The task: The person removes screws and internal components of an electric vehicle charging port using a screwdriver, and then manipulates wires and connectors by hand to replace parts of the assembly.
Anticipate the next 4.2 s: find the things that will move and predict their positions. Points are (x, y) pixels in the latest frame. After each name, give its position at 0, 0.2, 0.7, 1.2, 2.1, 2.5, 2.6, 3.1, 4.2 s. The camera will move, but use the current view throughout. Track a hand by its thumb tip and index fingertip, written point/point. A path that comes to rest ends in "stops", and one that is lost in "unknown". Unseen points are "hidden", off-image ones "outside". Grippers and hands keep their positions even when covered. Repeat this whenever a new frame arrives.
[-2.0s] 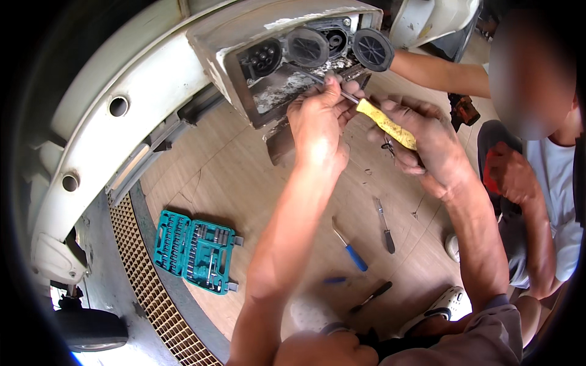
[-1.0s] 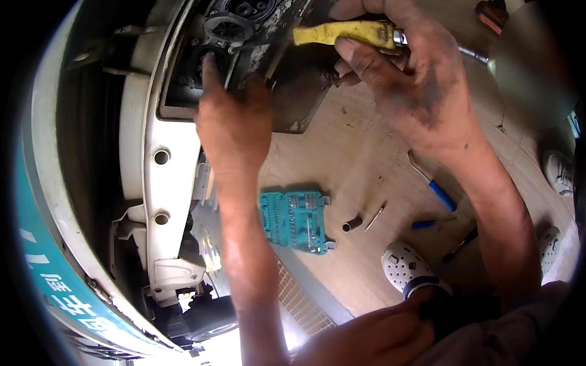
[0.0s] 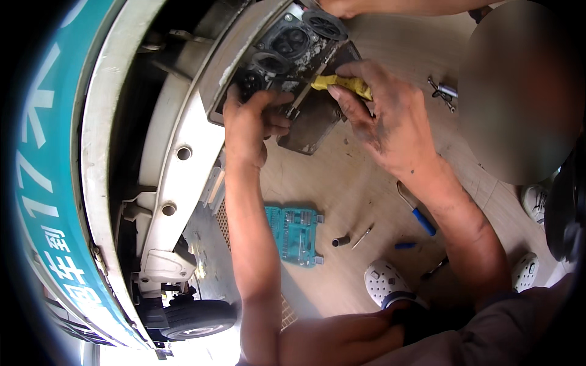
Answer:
yellow-handled screwdriver: (328, 82) (323, 85) (318, 86) (323, 85) (345, 82) (344, 81) (348, 80) (345, 80) (334, 86)
left hand: (271, 91)/(262, 81) (275, 94)/(264, 80) (275, 101)/(251, 88) (290, 84)/(311, 84) (306, 74)/(317, 68) (311, 68)/(317, 66) (309, 69)/(316, 67) (306, 68)/(314, 66) (298, 73)/(307, 69)
right hand: (343, 94)/(348, 77) (340, 94)/(339, 73) (333, 100)/(335, 81) (340, 94)/(348, 83) (368, 78)/(384, 96) (372, 95)/(382, 76) (379, 88)/(393, 89) (369, 99)/(369, 75) (352, 106)/(340, 83)

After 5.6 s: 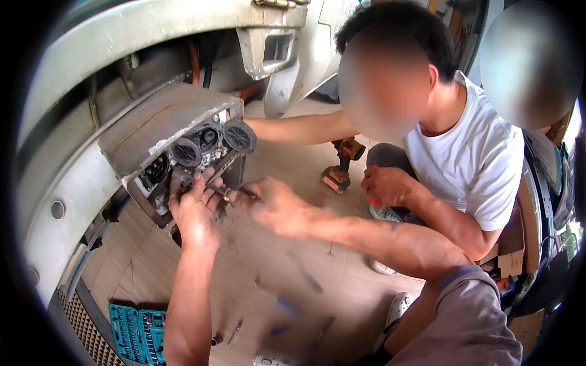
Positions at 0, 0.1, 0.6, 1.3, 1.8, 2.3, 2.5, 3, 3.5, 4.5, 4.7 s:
yellow-handled screwdriver: (227, 196) (233, 192) (228, 194) (226, 192) (234, 192) (269, 204) (275, 215) (293, 278) (279, 284) (274, 297) (275, 296)
round black charging port cap: (187, 152) (187, 152) (187, 152) (187, 152) (187, 152) (187, 152) (187, 152) (187, 152) (159, 166) (185, 148) (181, 153)
left hand: (198, 173)/(183, 168) (197, 173)/(177, 168) (200, 171)/(178, 166) (202, 171)/(180, 165) (203, 173)/(182, 164) (218, 166)/(216, 164) (221, 176)/(217, 173) (228, 183)/(228, 152) (181, 215)/(154, 195) (226, 205)/(209, 169) (221, 213)/(203, 175)
right hand: (236, 198)/(245, 206) (242, 201)/(246, 195) (248, 211)/(239, 190) (247, 204)/(230, 180) (242, 201)/(227, 182) (283, 221)/(272, 199) (290, 231)/(278, 210) (294, 286)/(293, 280) (280, 291)/(278, 286) (274, 304)/(276, 298) (275, 303)/(278, 298)

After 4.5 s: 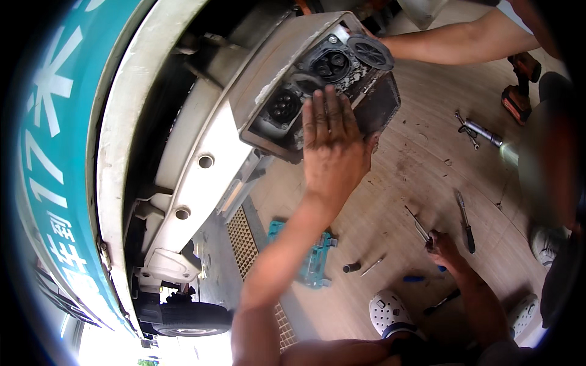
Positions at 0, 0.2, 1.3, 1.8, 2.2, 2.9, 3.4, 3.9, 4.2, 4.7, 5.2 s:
yellow-handled screwdriver: (428, 239) (429, 237) (419, 241) (419, 243) (415, 243) (417, 244) (424, 251) stops
round black charging port cap: (307, 83) (310, 87) (289, 104) stops
round black charging port cap: (370, 52) (370, 52) (370, 52) (370, 52) (370, 52) (370, 52) (353, 58) (337, 65) (332, 63) (330, 62) (337, 65)
left hand: (374, 135)/(346, 98) (372, 143)/(343, 104) (329, 150)/(310, 127) (317, 156)/(301, 126) (323, 160)/(298, 125) (419, 204)/(412, 194) (405, 295)/(409, 291) (412, 293)/(415, 290) (402, 300)/(407, 294) (411, 294)/(410, 292) (414, 288)/(419, 282)
right hand: (425, 245)/(430, 240) (427, 245)/(432, 240) (419, 249)/(424, 243) (419, 249)/(424, 246) (416, 249)/(422, 247) (419, 243)/(425, 235) (358, 80)/(369, 50) (330, 83)/(351, 73) (325, 79)/(349, 75) (327, 74)/(352, 70) (330, 78)/(361, 74)

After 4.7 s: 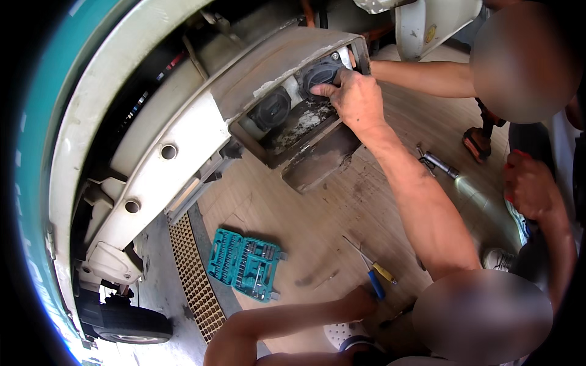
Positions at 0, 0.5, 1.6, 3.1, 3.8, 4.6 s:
round black charging port cap: (321, 77) (327, 81) (326, 85) (316, 88) (319, 86) hidden
left hand: (366, 308)/(365, 306) (370, 303)/(374, 296) (389, 288)/(398, 278) (329, 119)/(320, 103) (335, 119)/(331, 102) (334, 256)/(329, 252)
right hand: (316, 88)/(340, 89) (318, 91)/(346, 94) (329, 101)/(320, 63) (325, 95)/(318, 67) (329, 95)/(322, 65) (433, 234)/(444, 221)

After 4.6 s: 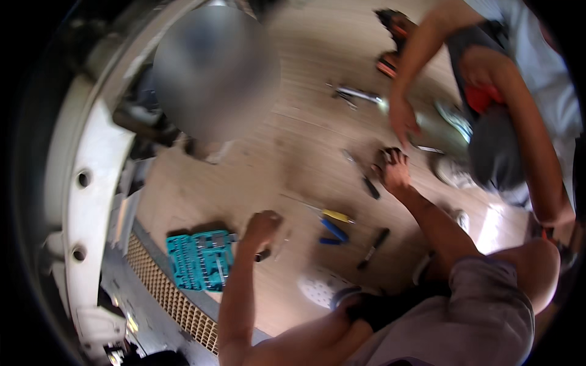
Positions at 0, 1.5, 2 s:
silver flashlight: (359, 94) (483, 142) (429, 123)
left hand: (283, 220)/(278, 218) (303, 218)/(310, 211) (317, 284)/(317, 271)
right hand: (375, 166)/(383, 150) (488, 156)/(493, 150) (432, 130)/(436, 125)

